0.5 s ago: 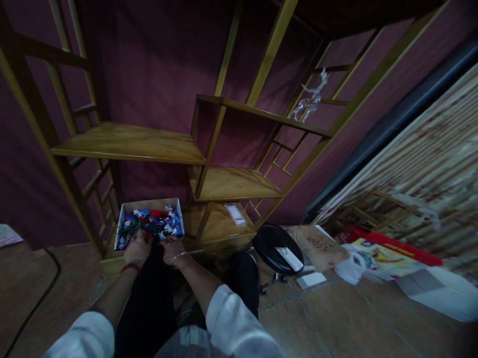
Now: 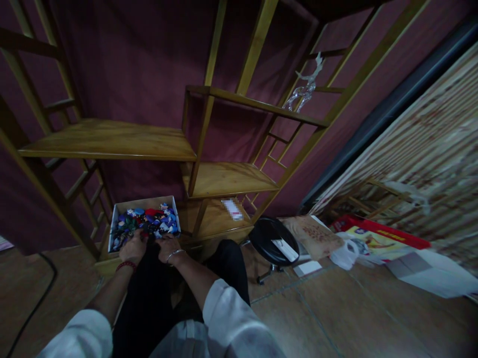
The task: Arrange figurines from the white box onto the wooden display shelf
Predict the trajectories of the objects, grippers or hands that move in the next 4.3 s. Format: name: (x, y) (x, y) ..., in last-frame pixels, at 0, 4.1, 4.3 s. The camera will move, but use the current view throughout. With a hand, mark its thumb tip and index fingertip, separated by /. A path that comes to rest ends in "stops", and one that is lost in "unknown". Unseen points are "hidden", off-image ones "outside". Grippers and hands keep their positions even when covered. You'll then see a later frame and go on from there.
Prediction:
left hand: (147, 236)/(142, 231) (156, 225)/(151, 225) (160, 224)/(154, 224)
right hand: (161, 254)/(155, 245) (156, 231)/(160, 217) (156, 231)/(159, 217)

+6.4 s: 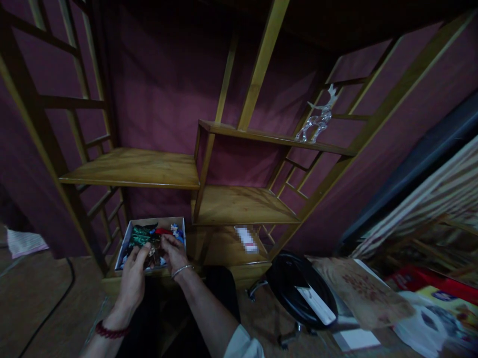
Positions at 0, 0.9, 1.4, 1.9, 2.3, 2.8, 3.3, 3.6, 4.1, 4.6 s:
green and bronze action figurine: (147, 243) (148, 239) (168, 239) (194, 236) (212, 232) (223, 234) (234, 231) (236, 229) (238, 222) (247, 231)
left hand: (150, 244)/(149, 249) (143, 240)/(148, 252) (158, 238)/(164, 257) (181, 242)/(189, 236) (198, 237)/(210, 244) (214, 230)/(220, 225) (225, 232)/(232, 218) (229, 230)/(236, 215) (231, 220)/(234, 210) (238, 222)/(243, 218)
right hand: (161, 238)/(159, 239) (163, 247)/(162, 237) (179, 250)/(178, 236) (207, 251)/(204, 239) (226, 247)/(224, 241) (237, 245)/(232, 249) (244, 238)/(241, 243) (246, 237)/(242, 243) (260, 226)/(248, 231) (257, 236)/(251, 228)

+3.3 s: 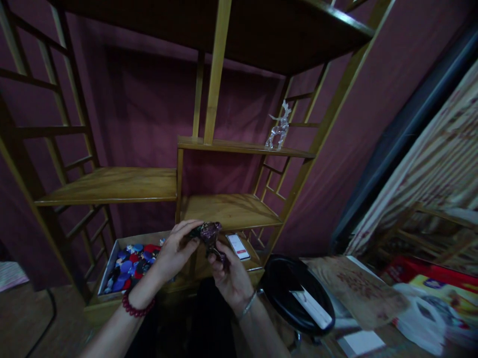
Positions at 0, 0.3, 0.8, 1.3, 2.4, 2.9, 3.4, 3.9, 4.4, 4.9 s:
green and bronze action figurine: (207, 236) (209, 234) (212, 228) (220, 235) (232, 226) (233, 225) (239, 219) (248, 219) (251, 225) (248, 222)
left hand: (197, 238)/(204, 224) (202, 235)/(208, 221) (206, 226)/(209, 216) (212, 227)/(218, 223) (228, 221)/(229, 214) (226, 217)/(231, 214) (232, 211)/(236, 203) (239, 213)/(244, 206) (244, 223)/(249, 211) (244, 218)/(248, 206)
right hand: (216, 242)/(215, 248) (218, 240)/(215, 247) (229, 229)/(221, 235) (226, 238)/(225, 232) (233, 233)/(234, 232) (232, 238)/(233, 232) (254, 231)/(251, 220) (263, 220)/(254, 228) (263, 222)/(257, 228) (260, 217)/(254, 220)

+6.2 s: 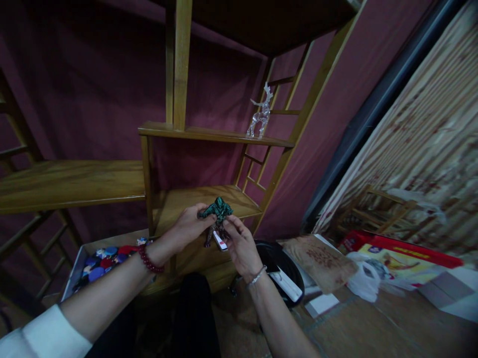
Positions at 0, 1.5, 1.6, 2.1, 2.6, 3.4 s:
green and bronze action figurine: (218, 216) (231, 210) (234, 208) (252, 190) (277, 145) (250, 91)
left hand: (219, 216)/(218, 213) (231, 217)/(224, 213) (233, 215)/(225, 211) (249, 197)/(243, 179) (273, 150)/(271, 131) (245, 100)/(240, 91)
right hand: (226, 222)/(226, 215) (238, 216)/(235, 212) (240, 215)/(237, 210) (260, 197)/(254, 192) (284, 158)/(277, 150) (247, 98)/(252, 100)

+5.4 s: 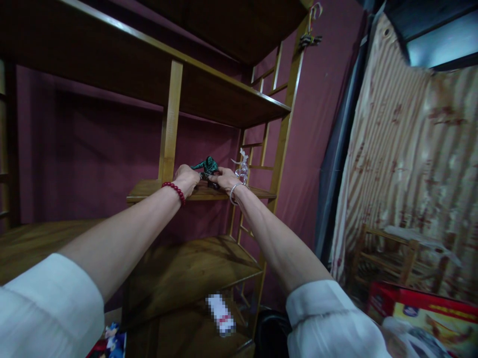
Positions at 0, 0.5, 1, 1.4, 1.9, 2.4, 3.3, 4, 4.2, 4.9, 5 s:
right hand: (206, 178)/(208, 174) (207, 179)/(207, 173) (207, 180)/(209, 172) (217, 176)/(218, 169) (214, 182)/(216, 176) (212, 185)/(215, 179) (222, 182)/(222, 175) (201, 219)/(195, 217) (183, 243)/(177, 241) (140, 297)/(129, 299) (133, 305)/(122, 308)

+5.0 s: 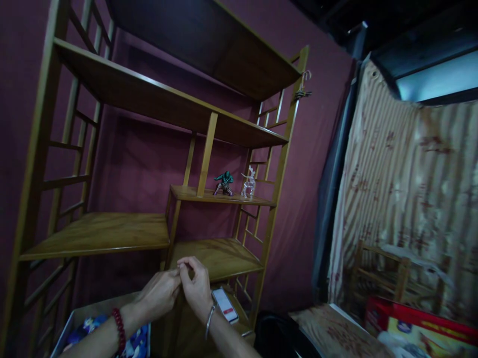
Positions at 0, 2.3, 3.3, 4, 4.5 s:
left hand: (177, 287)/(190, 284) outside outside outside outside
right hand: (184, 265)/(177, 266) (121, 351)/(112, 349) outside/(111, 345) outside outside/(107, 356)

